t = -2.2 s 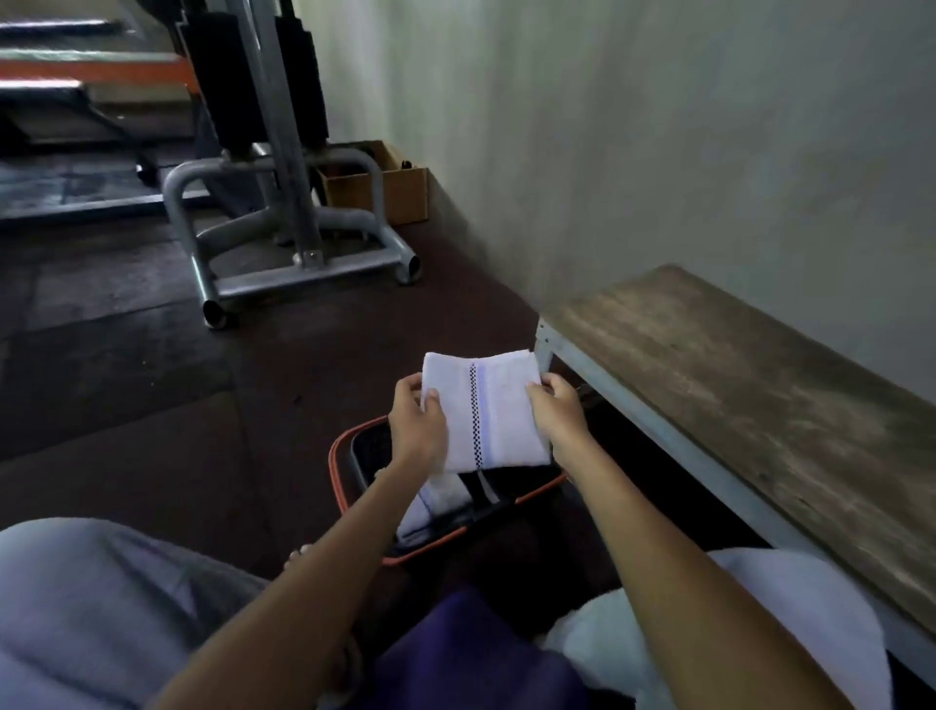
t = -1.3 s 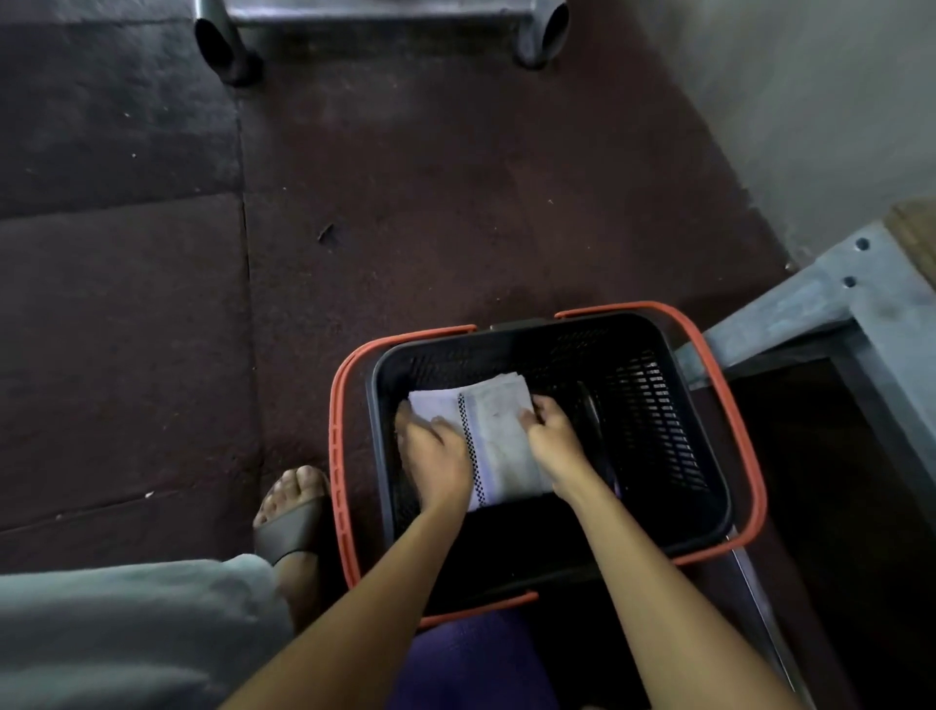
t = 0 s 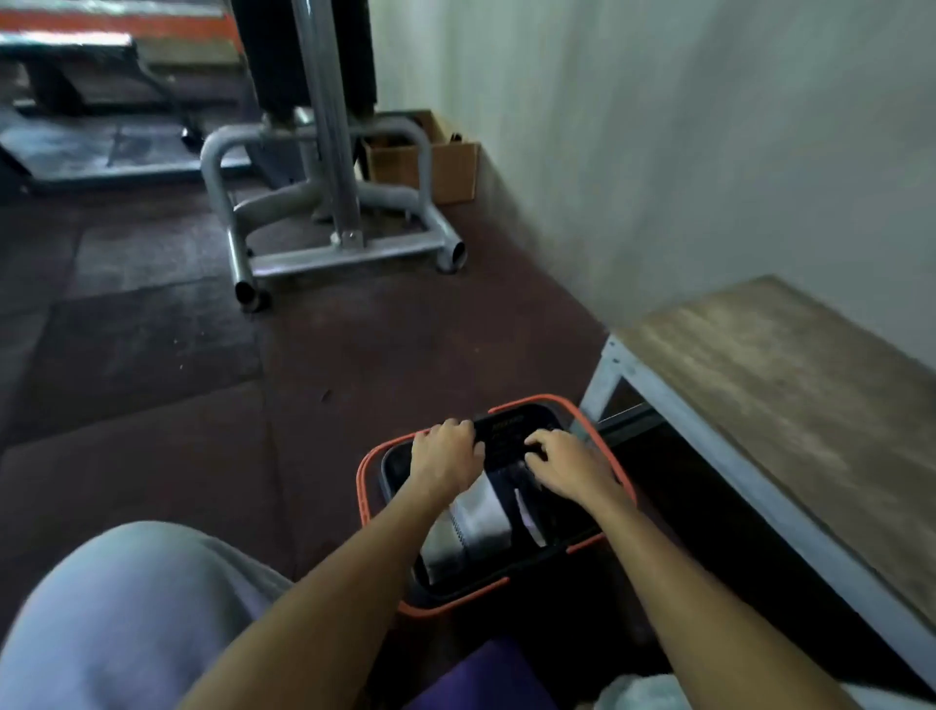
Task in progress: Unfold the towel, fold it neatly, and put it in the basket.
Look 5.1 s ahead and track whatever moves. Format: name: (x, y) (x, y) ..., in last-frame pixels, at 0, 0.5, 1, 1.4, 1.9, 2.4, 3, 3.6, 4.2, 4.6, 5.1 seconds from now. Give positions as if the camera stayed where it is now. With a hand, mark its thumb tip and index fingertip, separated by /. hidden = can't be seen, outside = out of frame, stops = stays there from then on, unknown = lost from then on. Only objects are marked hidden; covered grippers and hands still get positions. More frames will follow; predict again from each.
left hand: (480, 436)/(468, 440) (818, 449)/(783, 420) outside outside outside outside outside unknown
right hand: (527, 451)/(525, 439) (920, 523)/(913, 515) outside outside outside outside outside unknown

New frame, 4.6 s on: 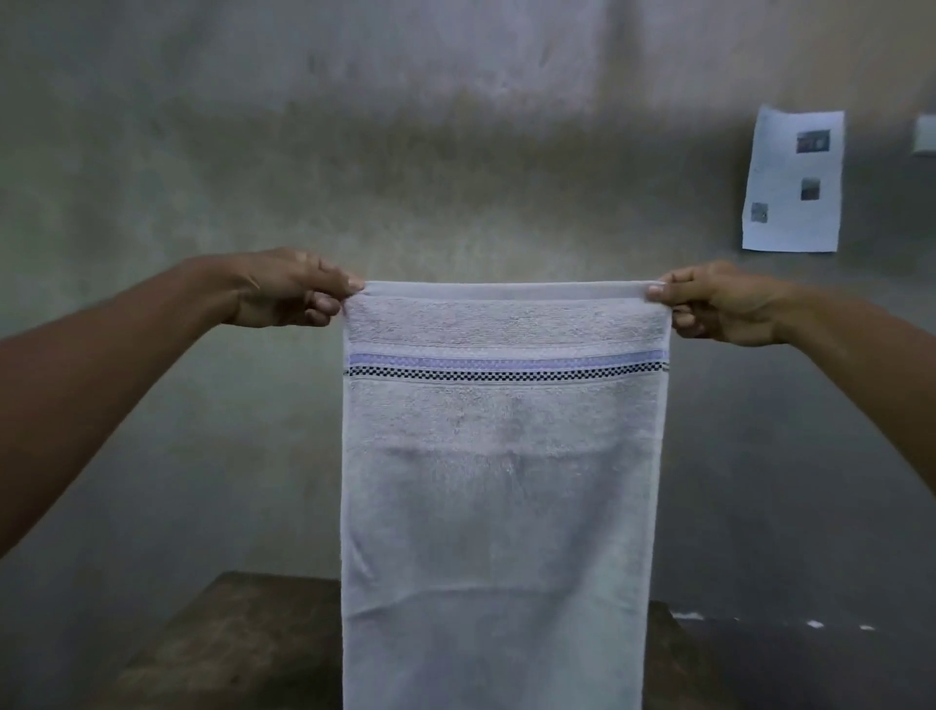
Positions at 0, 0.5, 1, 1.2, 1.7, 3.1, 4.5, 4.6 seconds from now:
white towel with checkered stripe: (500, 498) (471, 511) (465, 421) (465, 467) outside (467, 691) (485, 584) (496, 569)
left hand: (376, 294)/(360, 297) (379, 351)/(380, 357) (362, 295)/(364, 301) (351, 355)/(349, 360) (340, 632)/(337, 639) (391, 628)/(387, 627) (379, 463)/(377, 456) (381, 469)/(376, 464)
right hand: (646, 296)/(651, 304) (576, 360)/(578, 360) (588, 318)/(586, 316) (597, 372)/(600, 371) (597, 644)/(593, 639) (535, 632)/(537, 638) (610, 463)/(601, 463) (615, 467)/(602, 469)

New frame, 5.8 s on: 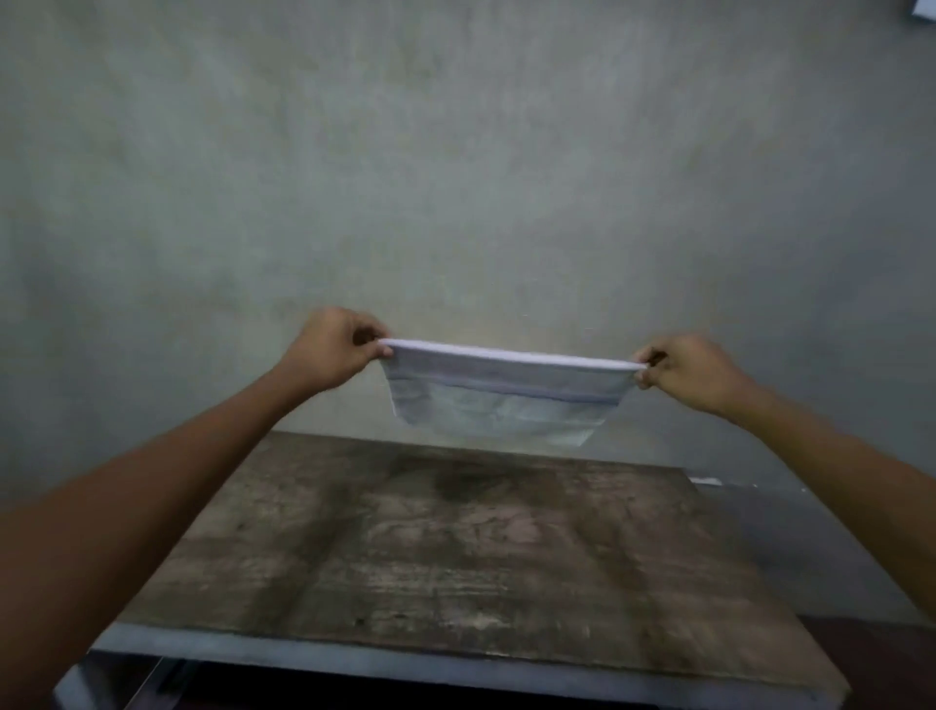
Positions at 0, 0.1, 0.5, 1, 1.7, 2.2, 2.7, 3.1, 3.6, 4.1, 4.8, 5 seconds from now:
white towel with checkered stripe: (505, 395) (508, 438) (495, 598) (496, 582) (493, 568) (492, 567) (490, 484) (492, 543) (485, 549) stops
left hand: (388, 351)/(391, 345) (384, 432)/(389, 424) (364, 674)/(367, 663) (398, 541)/(400, 539) (403, 507)/(402, 509) (401, 513)/(396, 516) (397, 450)/(401, 445) (392, 560)/(396, 550) (444, 506)/(441, 485) (424, 528)/(408, 501) (404, 497)/(395, 480) (446, 532)/(440, 502)
right hand: (643, 376)/(637, 379) (645, 448)/(636, 449) (645, 680)/(640, 672) (607, 559)/(599, 558) (575, 518)/(571, 521) (571, 523)/(567, 518) (591, 462)/(589, 450) (614, 580)/(615, 574) (503, 513)/(508, 500) (532, 529)/(547, 506) (585, 502)/(588, 500) (525, 531)/(525, 507)

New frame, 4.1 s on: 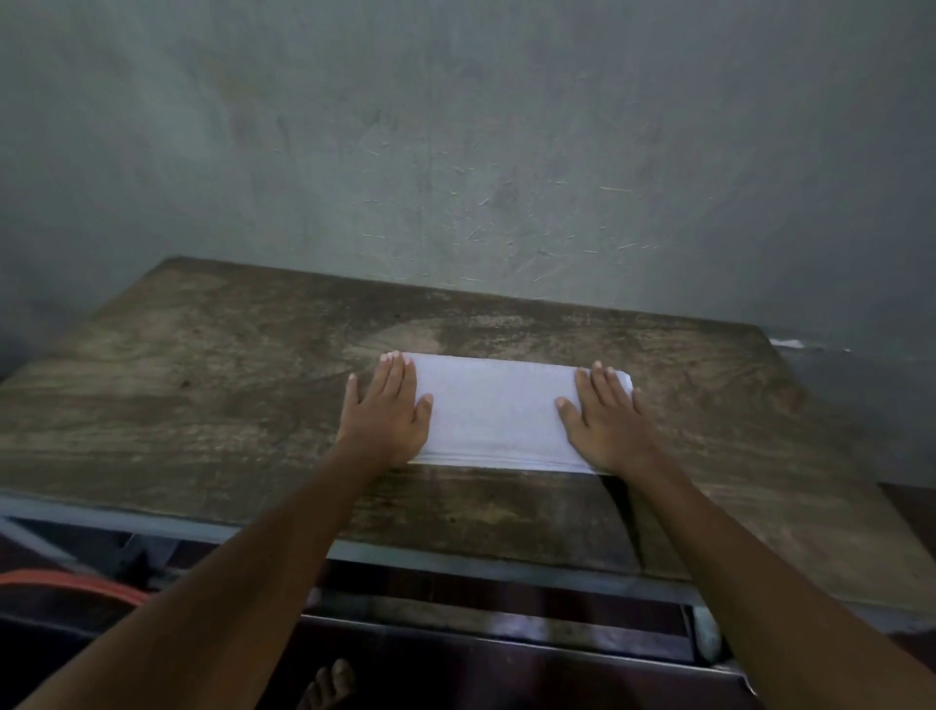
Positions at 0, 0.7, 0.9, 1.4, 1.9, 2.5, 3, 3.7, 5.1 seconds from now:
white towel with checkered stripe: (497, 414) (497, 414) (497, 414) (497, 414) (478, 424) (510, 412) (490, 409) (512, 403) (506, 412)
left hand: (422, 394)/(402, 358) (393, 355)/(383, 331) (451, 401)/(444, 362) (342, 416)/(338, 402) (383, 431)/(354, 433) (380, 427)/(369, 442) (410, 385)/(406, 368) (566, 449)/(571, 449) (462, 443)/(446, 413)
right hand: (564, 399)/(584, 369) (642, 369)/(643, 364) (555, 402)/(556, 370) (512, 349)/(519, 342) (400, 373)/(393, 366) (400, 335)/(389, 331) (479, 309)/(462, 315) (563, 369)/(562, 360) (506, 399)/(499, 381)

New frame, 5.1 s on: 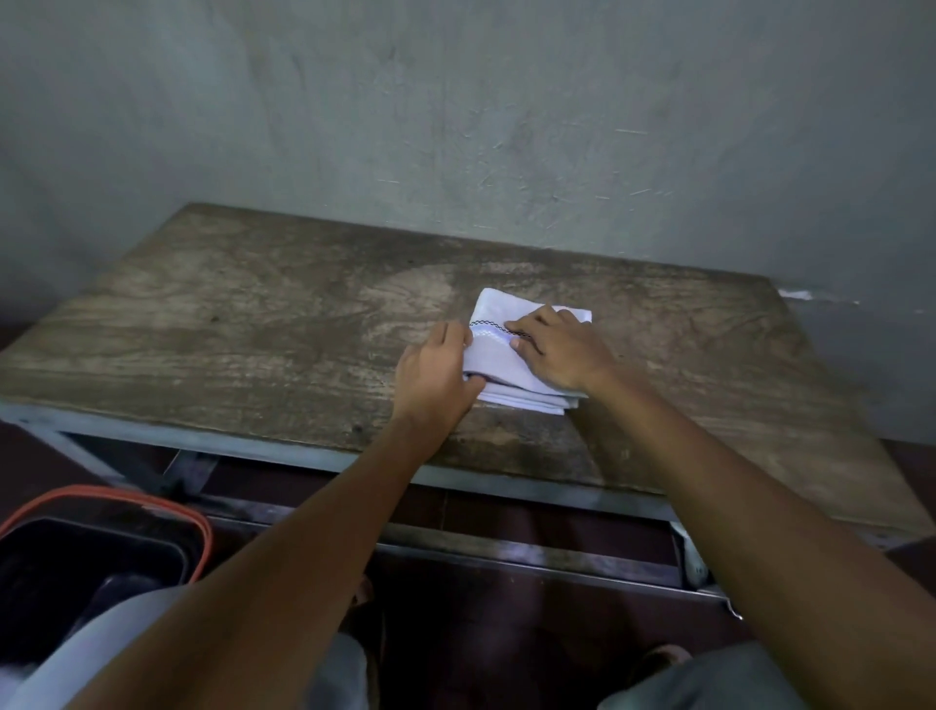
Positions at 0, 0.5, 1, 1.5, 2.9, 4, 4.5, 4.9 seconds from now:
white towel with checkered stripe: (515, 354) (510, 351) (515, 351) (513, 351) (509, 353) (512, 364) (485, 382) (482, 378)
left hand: (472, 374)/(458, 346) (436, 370)/(438, 351) (474, 350)/(464, 334) (458, 368)/(474, 334) (454, 371)/(443, 349) (490, 361)/(466, 355) (419, 375)/(413, 348) (414, 424)/(432, 416)
right hand: (515, 337)/(509, 321) (520, 339)/(511, 320) (519, 339)/(511, 320) (519, 340)/(512, 321) (519, 339)/(511, 320) (546, 343)/(540, 315) (500, 360)/(500, 326) (446, 365)/(448, 336)

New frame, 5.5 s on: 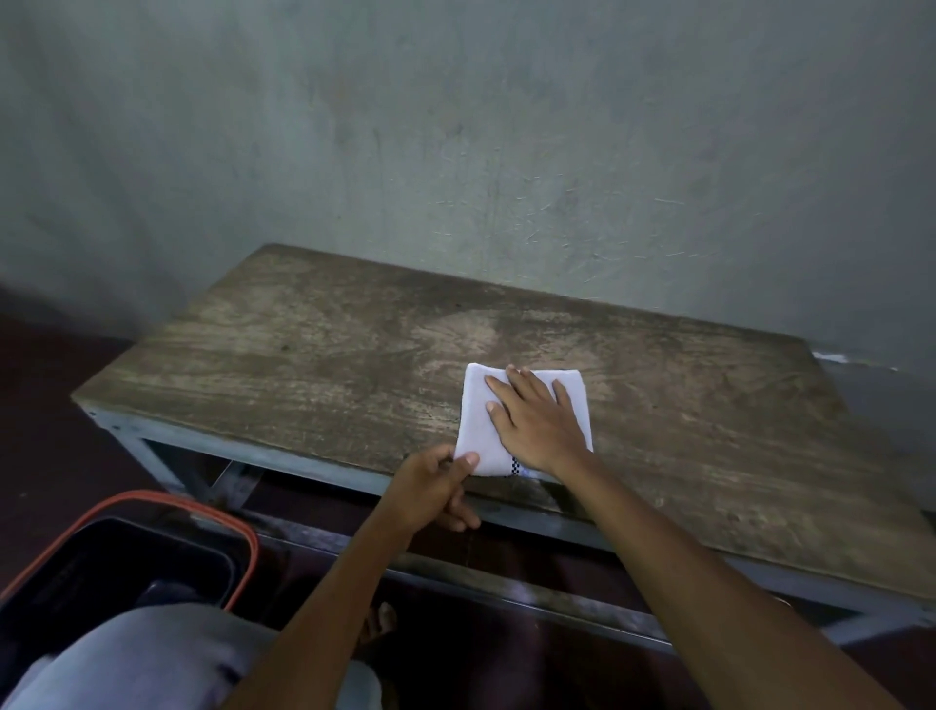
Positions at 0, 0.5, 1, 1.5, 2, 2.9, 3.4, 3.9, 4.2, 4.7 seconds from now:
white towel with checkered stripe: (521, 422) (524, 428) (523, 428) (526, 427) (529, 428) (449, 382) (105, 476) outside outside outside
left hand: (478, 453)/(476, 468) (498, 476)/(490, 478) (513, 414)/(500, 381) (471, 403)/(456, 387) (488, 411)/(464, 404) (344, 342)/(359, 311) outside outside outside outside
right hand: (494, 402)/(491, 373) (515, 408)/(510, 380) (531, 412)/(542, 381) (567, 411)/(582, 396) (570, 413)/(572, 433) (543, 339)/(535, 330) (205, 393)/(218, 371) outside (42, 675)/(43, 665) (56, 679)/(59, 668)

